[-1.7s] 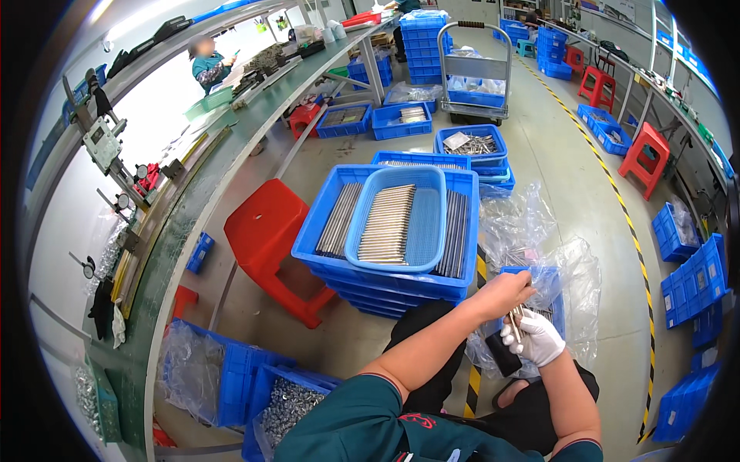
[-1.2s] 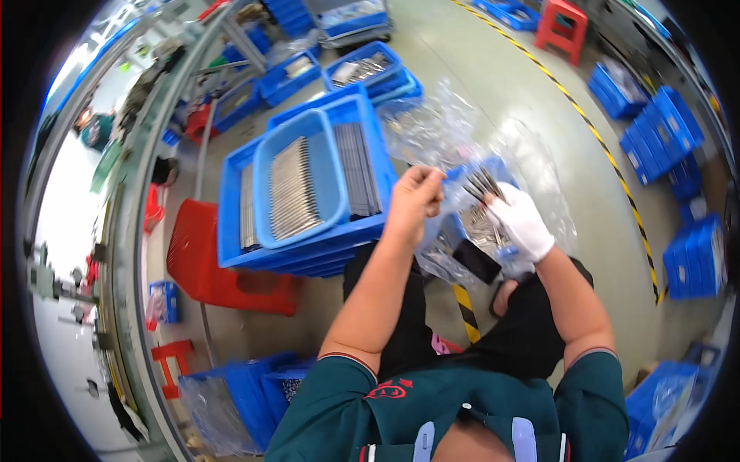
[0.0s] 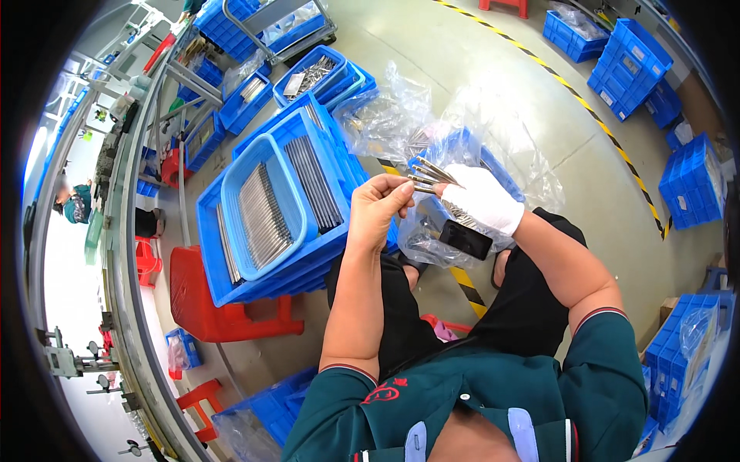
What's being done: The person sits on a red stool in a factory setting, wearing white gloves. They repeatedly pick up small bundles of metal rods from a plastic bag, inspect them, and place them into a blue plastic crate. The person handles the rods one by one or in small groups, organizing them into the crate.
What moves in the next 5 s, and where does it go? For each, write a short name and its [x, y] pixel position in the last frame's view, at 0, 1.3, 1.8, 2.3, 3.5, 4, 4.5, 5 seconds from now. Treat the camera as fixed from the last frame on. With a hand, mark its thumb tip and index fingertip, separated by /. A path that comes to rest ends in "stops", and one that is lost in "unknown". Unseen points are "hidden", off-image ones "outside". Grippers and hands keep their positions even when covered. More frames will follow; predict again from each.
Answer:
bundle of metal rods: [434, 177] [435, 184] [432, 194] [430, 199] [301, 192] [258, 216] [257, 209] [257, 218]
left hand: [409, 183]/[410, 185] [402, 182]/[401, 181] [407, 185]/[408, 188] [396, 181]/[399, 184] [436, 193]/[429, 195] [444, 192]/[436, 171] [440, 196]/[430, 172] [455, 188]/[444, 166]
right hand: [440, 191]/[445, 191] [438, 193]/[447, 195] [435, 202]/[445, 203] [434, 206]/[443, 205] [313, 195]/[326, 194] [264, 220]/[269, 214] [261, 213]/[257, 209] [260, 221]/[255, 222]

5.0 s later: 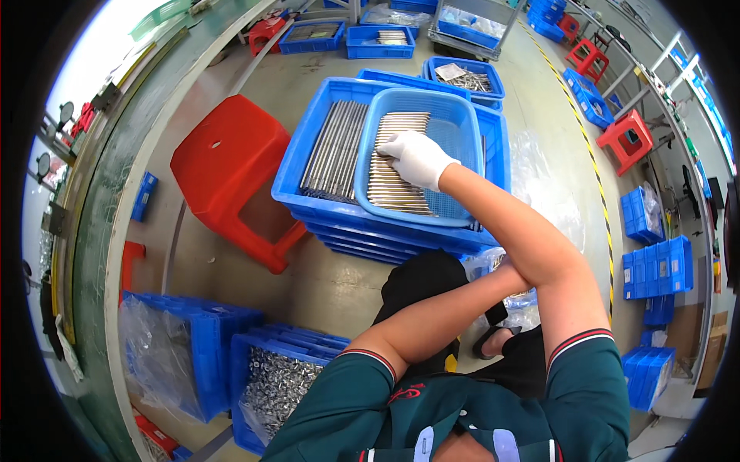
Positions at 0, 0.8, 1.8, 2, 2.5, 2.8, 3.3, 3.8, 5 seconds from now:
bundle of metal rods: hidden hidden hidden hidden hidden [515, 272] [559, 259] [568, 263] [560, 264]
left hand: [556, 270]/[556, 250] [546, 286]/[541, 280] [538, 271]/[534, 269] [541, 272]/[536, 271] [545, 272]/[537, 271] [553, 255]/[549, 257] [553, 230]/[548, 237] [557, 250]/[555, 256] [549, 246]/[544, 245]
right hand: [393, 160]/[382, 155] [558, 218]/[554, 217] [490, 249]/[487, 240] [480, 260]/[476, 254] [489, 273]/[489, 273] [514, 280]/[513, 281] [556, 269]/[552, 274] [569, 275]/[562, 279] [562, 275]/[556, 275]

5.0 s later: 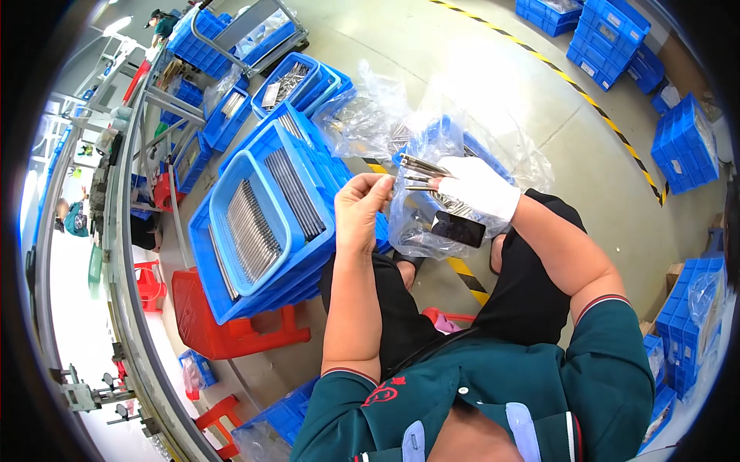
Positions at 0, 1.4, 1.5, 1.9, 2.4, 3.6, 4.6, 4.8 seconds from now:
bundle of metal rods: [425, 174] [419, 197] [419, 195] [415, 202] [415, 202] [408, 194] [412, 168] [411, 166]
left hand: [387, 179]/[388, 180] [396, 195]/[394, 192] [384, 192]/[383, 189] [391, 193]/[390, 190] [378, 190]/[378, 188] [366, 169]/[378, 171] [397, 159]/[413, 148] [399, 164]/[411, 153]
right hand: [434, 184]/[439, 184] [429, 206]/[434, 212] [427, 203]/[434, 210] [424, 210]/[434, 216] [423, 211]/[436, 218] [419, 206]/[428, 213] [400, 157]/[400, 151] [399, 158]/[398, 155]

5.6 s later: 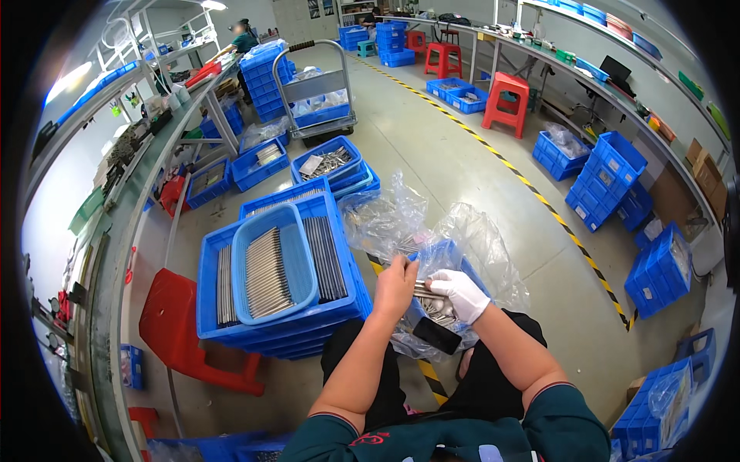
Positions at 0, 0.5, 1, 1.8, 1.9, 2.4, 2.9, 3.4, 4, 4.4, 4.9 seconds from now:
bundle of metal rods: [427, 289] [414, 316] [419, 303] [432, 269] [433, 269] [433, 273] [432, 269] [430, 272] [428, 270] [426, 275] [425, 279]
left hand: [415, 263]/[407, 268] [425, 284]/[415, 283] [421, 277]/[412, 277] [404, 262]/[410, 268] [405, 263]/[410, 270] [410, 272]/[412, 276] [402, 265]/[412, 269] [404, 271]/[409, 273] stops
right hand: [430, 281]/[427, 287] [416, 312]/[408, 324] [417, 304]/[416, 314] [438, 279]/[440, 286] [437, 280]/[439, 286] [437, 282]/[438, 288] [435, 278]/[440, 283] [434, 281]/[439, 284] [434, 280]/[437, 282] [433, 284]/[437, 285] [432, 287]/[437, 287]

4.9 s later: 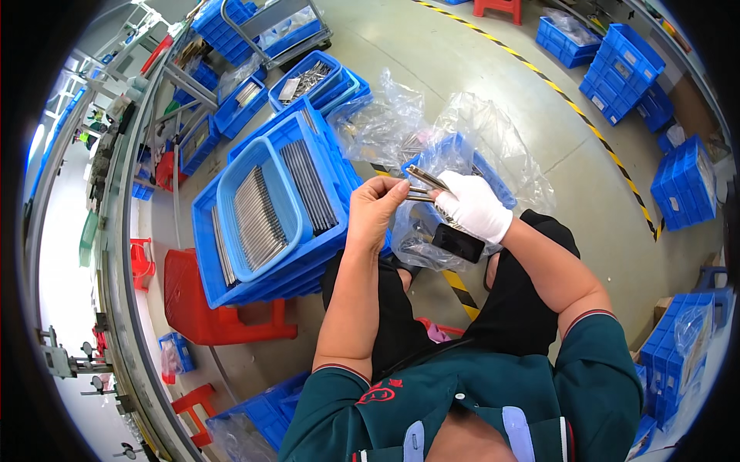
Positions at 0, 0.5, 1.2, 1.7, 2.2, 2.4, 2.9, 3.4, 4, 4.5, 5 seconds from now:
bundle of metal rods: [427, 187] [424, 196] [422, 198] [421, 197] [421, 197] [422, 195] [422, 200] [428, 199] [425, 197] [425, 203] [422, 208]
right hand: [436, 195]/[443, 195] [433, 200]/[440, 210] [431, 203]/[438, 213] [430, 202]/[437, 214] [431, 202]/[436, 212] [433, 200]/[436, 211] [433, 206]/[434, 215] [437, 203]/[435, 210] [431, 202]/[432, 212] [432, 205]/[441, 218] [427, 212]/[436, 214]

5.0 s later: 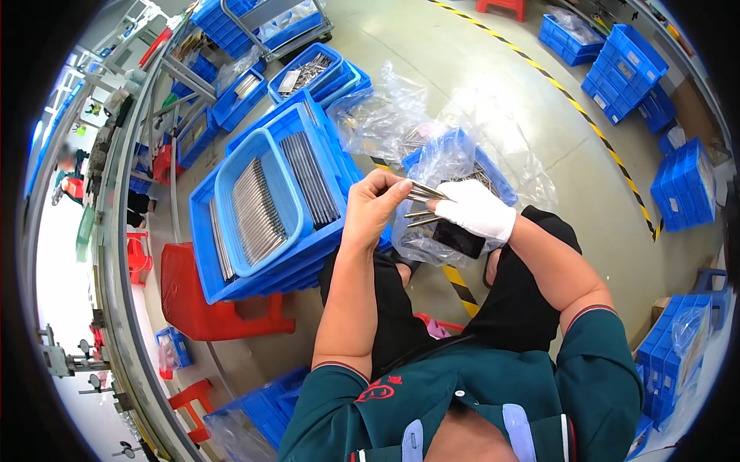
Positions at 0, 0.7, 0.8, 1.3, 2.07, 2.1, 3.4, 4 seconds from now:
left hand: [409, 184]/[406, 187] [402, 178]/[407, 181] [402, 178]/[406, 181] [407, 180]/[410, 183] [404, 177]/[405, 178] [395, 174]/[398, 174] [402, 178]/[417, 181] [405, 185]/[411, 184]
right hand: [431, 206]/[439, 209] [432, 204]/[434, 209] [432, 205]/[435, 209] [434, 207]/[440, 216] [435, 203]/[444, 214] [437, 203]/[446, 215] [433, 211]/[444, 220] [434, 216]/[444, 223]

